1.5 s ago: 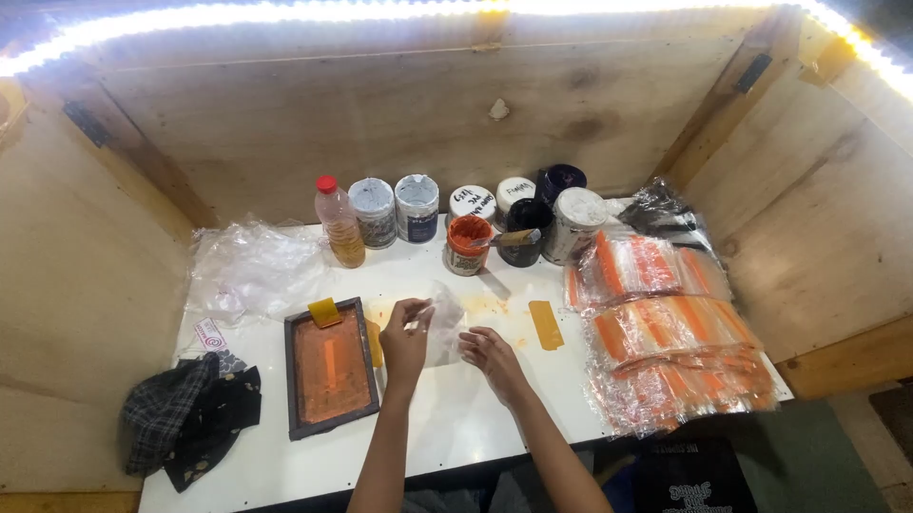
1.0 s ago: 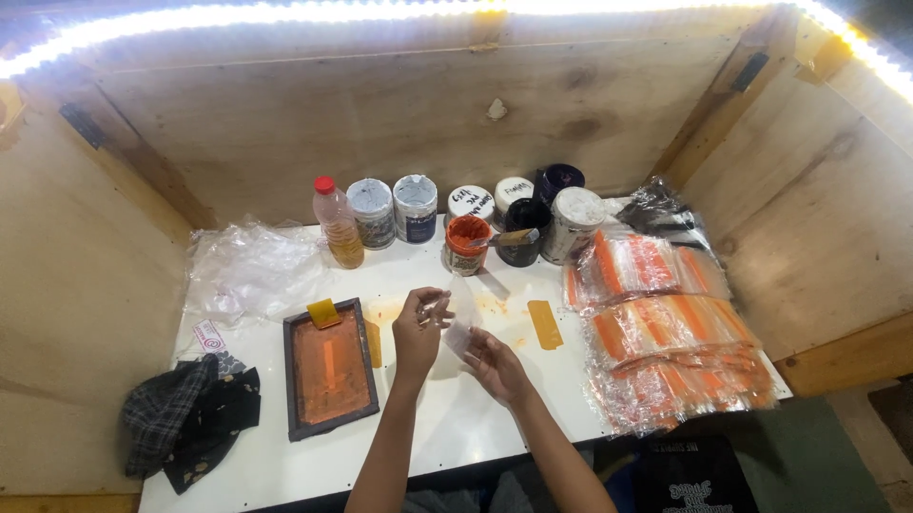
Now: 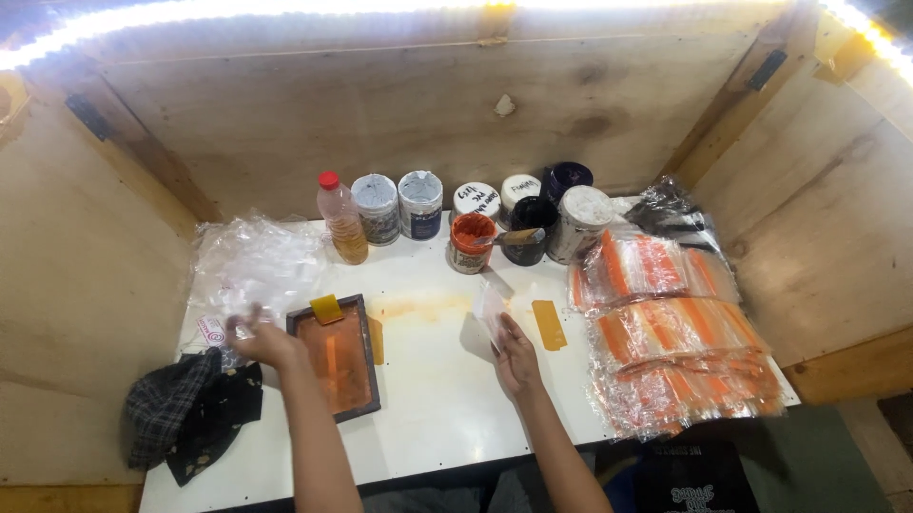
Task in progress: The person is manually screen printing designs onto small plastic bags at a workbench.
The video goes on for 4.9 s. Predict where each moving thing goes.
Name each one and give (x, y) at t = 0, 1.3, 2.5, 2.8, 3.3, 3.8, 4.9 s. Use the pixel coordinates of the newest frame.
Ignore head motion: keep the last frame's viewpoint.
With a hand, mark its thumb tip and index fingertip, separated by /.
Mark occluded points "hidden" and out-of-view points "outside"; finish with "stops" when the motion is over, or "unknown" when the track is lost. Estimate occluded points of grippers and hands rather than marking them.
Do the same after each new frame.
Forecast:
stack of clear plastic bags: (492, 316) (470, 329) (454, 340) (438, 342) (453, 354) (458, 358) (461, 362)
small white paper slip: hidden (341, 284) (261, 275) stops
left hand: (248, 319)/(235, 321) (338, 308)/(336, 298) (429, 335)/(434, 331) (402, 339)/(399, 329) (447, 345)/(425, 320) (453, 364)/(439, 331) (454, 358)/(437, 331)
right hand: (502, 327)/(503, 315) (484, 341)/(481, 322) (480, 346)/(470, 343) (477, 356)/(464, 350) (468, 350)/(471, 345) (477, 361)/(469, 343) (485, 362)/(470, 352)

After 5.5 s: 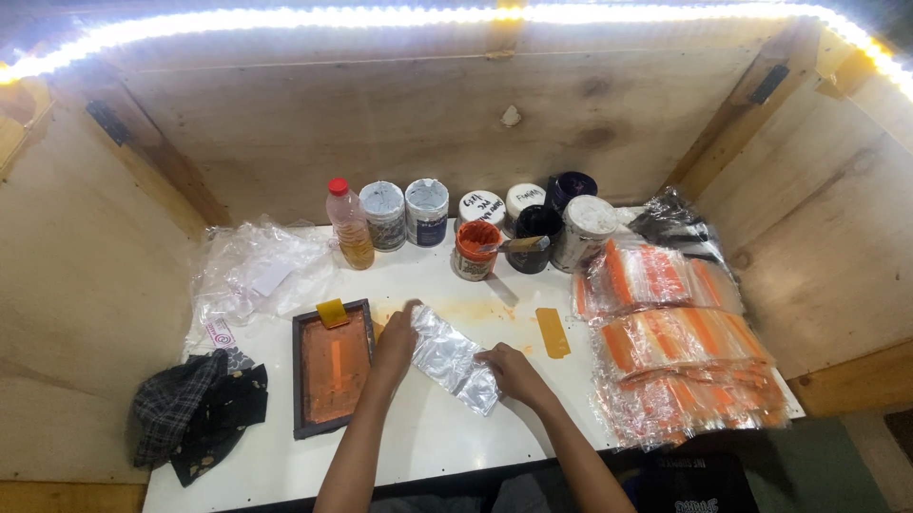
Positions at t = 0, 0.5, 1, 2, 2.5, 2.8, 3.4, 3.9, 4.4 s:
stack of clear plastic bags: (454, 361) (449, 359) (448, 360) (458, 370) (451, 361) (451, 381) (427, 385) (275, 390) (221, 397)
screen printing frame with orange ink: (337, 368) (337, 368) (337, 368) (337, 368) (337, 368) (337, 368) (337, 368) (337, 368) (356, 364)
left hand: (412, 335)/(418, 306) (419, 344)/(425, 324) (412, 336)/(421, 319) (422, 329)/(431, 309) (429, 316)/(412, 278) (414, 332)/(431, 343) (418, 367)/(406, 350) (270, 394)/(258, 373) (230, 403)/(210, 388)
right hand: (493, 367)/(473, 359) (473, 368)/(456, 356) (479, 398)/(471, 382) (491, 384)/(497, 382) (457, 362)/(456, 351) (454, 357)/(457, 346) (458, 354)/(448, 349) (400, 372)/(400, 352) (393, 381)/(393, 379)

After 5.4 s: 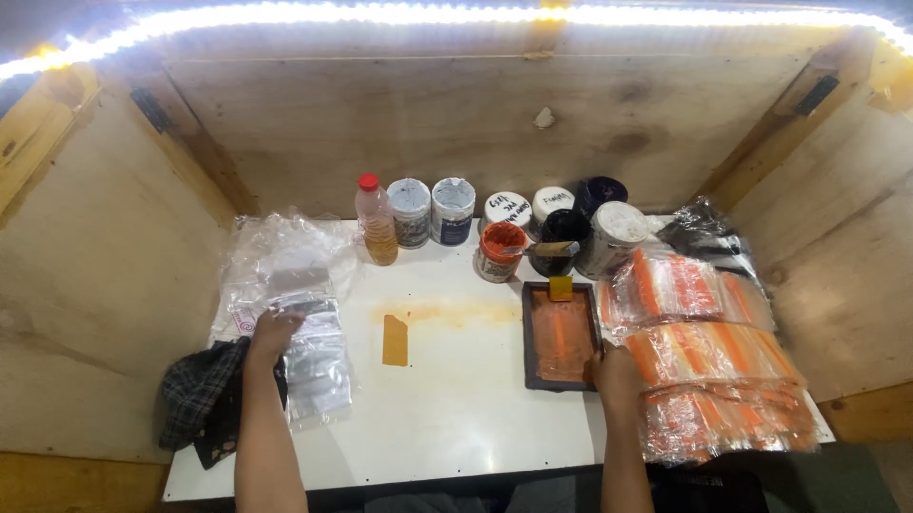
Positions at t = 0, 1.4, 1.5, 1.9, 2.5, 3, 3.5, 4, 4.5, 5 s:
single clear plastic bag: hidden (473, 403) (469, 408) (470, 404) (459, 371) (467, 348) (470, 355) (470, 351) (481, 386) (477, 367)
single clear plastic bag: hidden hidden hidden hidden (420, 390) (399, 370) (292, 330) (291, 331) hidden hidden
left hand: (304, 317)/(285, 308) (482, 398)/(475, 358) (483, 410)/(479, 362) (461, 430)/(468, 400) (406, 395)/(401, 393) (367, 357)/(357, 361) (278, 356)/(252, 346) (285, 365)/(263, 353) (486, 407)/(496, 355) (398, 393)/(404, 378)
right hand: (600, 353)/(604, 344) (502, 356)/(492, 346) (508, 354)/(499, 342) (515, 349)/(509, 336) (515, 350)/(519, 330) (548, 339)/(551, 320) (551, 345)/(540, 327) (534, 348)/(523, 330) (528, 384)/(510, 364) (558, 345)/(555, 316)

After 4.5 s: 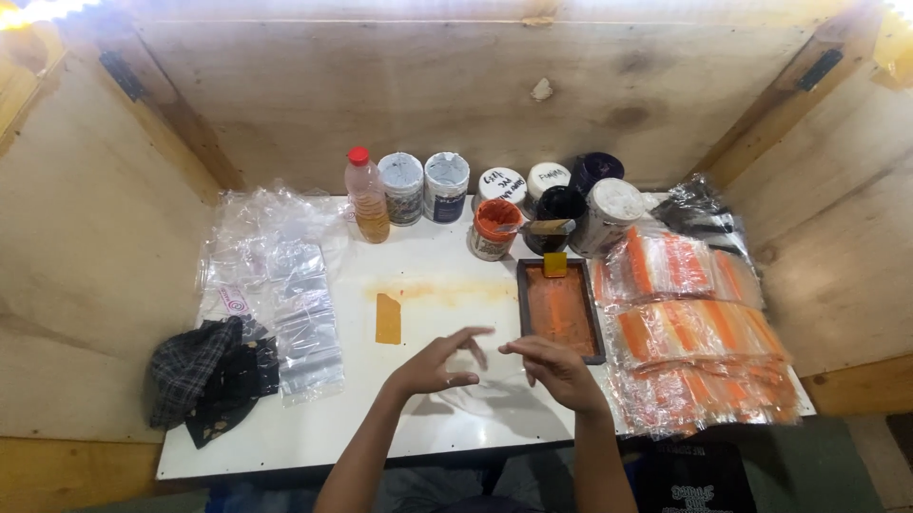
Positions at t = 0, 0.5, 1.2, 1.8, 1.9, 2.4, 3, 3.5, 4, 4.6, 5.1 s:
screen printing frame with orange ink: (559, 311) (559, 311) (559, 311) (559, 311) (559, 311) (559, 311) (559, 311) (559, 311) (562, 311) (566, 313) (526, 317)
yellow squeegee: (555, 265) (555, 265) (555, 265) (555, 265) (555, 265) (555, 265) (555, 265) (555, 265) (555, 265) (566, 267) (520, 266)
single clear plastic bag: (478, 363) (489, 339) (445, 315) (442, 319) (446, 320) (464, 315) (459, 322) (457, 324) (472, 320) stops
left hand: (483, 384)/(493, 333) (393, 371)/(399, 356) (362, 319)/(359, 314) (377, 325)/(368, 310) (403, 318)/(394, 305) (452, 337)/(433, 311) (436, 339)/(405, 319) (436, 340)/(406, 320) (460, 337)/(445, 315) (543, 336)/(535, 310) (510, 343)/(497, 313)
right hand: (525, 361)/(508, 342) (555, 322)/(552, 293) (507, 319)/(506, 289) (512, 314)/(511, 293) (495, 313)/(494, 296) (466, 341)/(472, 315) (470, 343)/(479, 316) (468, 347)/(481, 316) (604, 336)/(601, 326) (598, 343)/(605, 314) (565, 335)/(562, 315)

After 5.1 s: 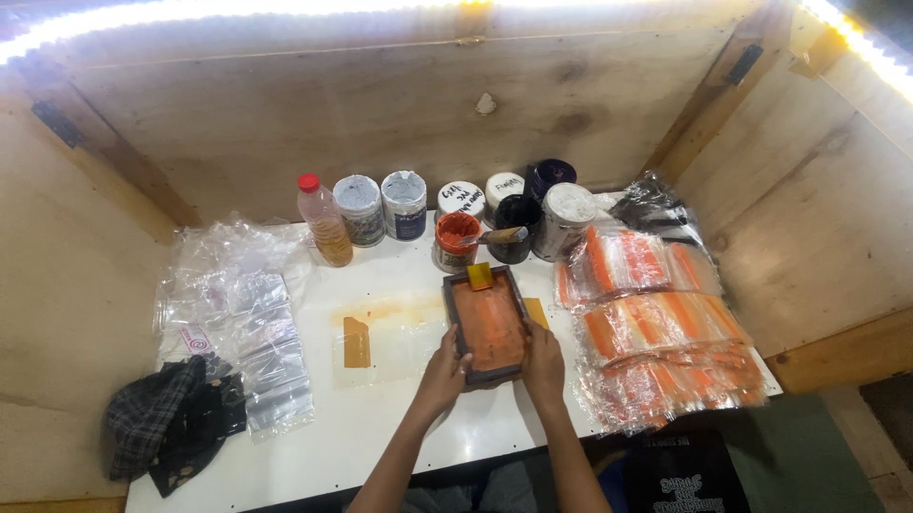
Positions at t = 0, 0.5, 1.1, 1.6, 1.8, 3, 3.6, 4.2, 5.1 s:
screen printing frame with orange ink: (488, 326) (473, 337) (470, 339) stops
yellow squeegee: (479, 276) (462, 287) (462, 289) (461, 290) (462, 289) (462, 292) (462, 292) (462, 294) (467, 342)
left hand: (472, 355)/(458, 326) (455, 366)/(438, 339) (455, 373)/(439, 343) (455, 373)/(441, 344) (452, 374)/(439, 346) (447, 381)/(436, 338) (441, 385)/(436, 345) (441, 385)/(437, 346) (439, 384)/(435, 337)
right hand: (530, 340)/(525, 321) (513, 351)/(510, 332) (511, 359)/(509, 339) (511, 360)/(510, 339) (513, 360)/(511, 339) (510, 360)/(510, 339) (504, 327)/(500, 315) (471, 297)/(460, 293) (469, 349)/(466, 340)

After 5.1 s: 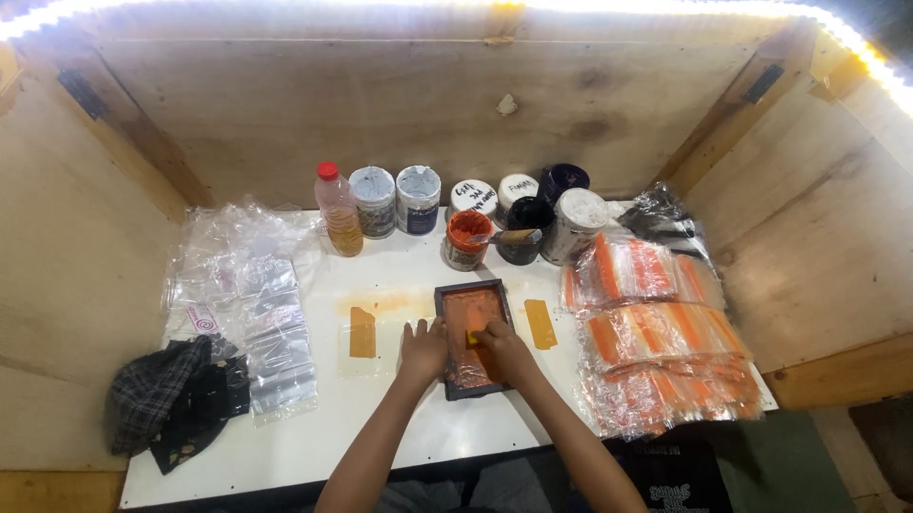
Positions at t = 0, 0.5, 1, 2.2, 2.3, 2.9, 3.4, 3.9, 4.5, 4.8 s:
yellow squeegee: (475, 338) (480, 362) (469, 300) (473, 296) (470, 296) (476, 342) (482, 340) (457, 296) (471, 362) (479, 341)
left hand: (446, 378)/(444, 331) (445, 379)/(443, 331) (444, 377)/(442, 332) (444, 363)/(445, 321) (444, 363)/(446, 320) (449, 345)/(442, 321) (442, 352)/(442, 321) (440, 365)/(443, 320) stops
right hand: (477, 345)/(474, 336) (482, 372)/(480, 360) (473, 304)/(469, 297) (471, 296)/(474, 295) (466, 300)/(467, 294) (480, 352)/(474, 340) (480, 354)/(480, 345) (470, 298)/(457, 293) (487, 371)/(474, 363) (477, 350)/(475, 343)

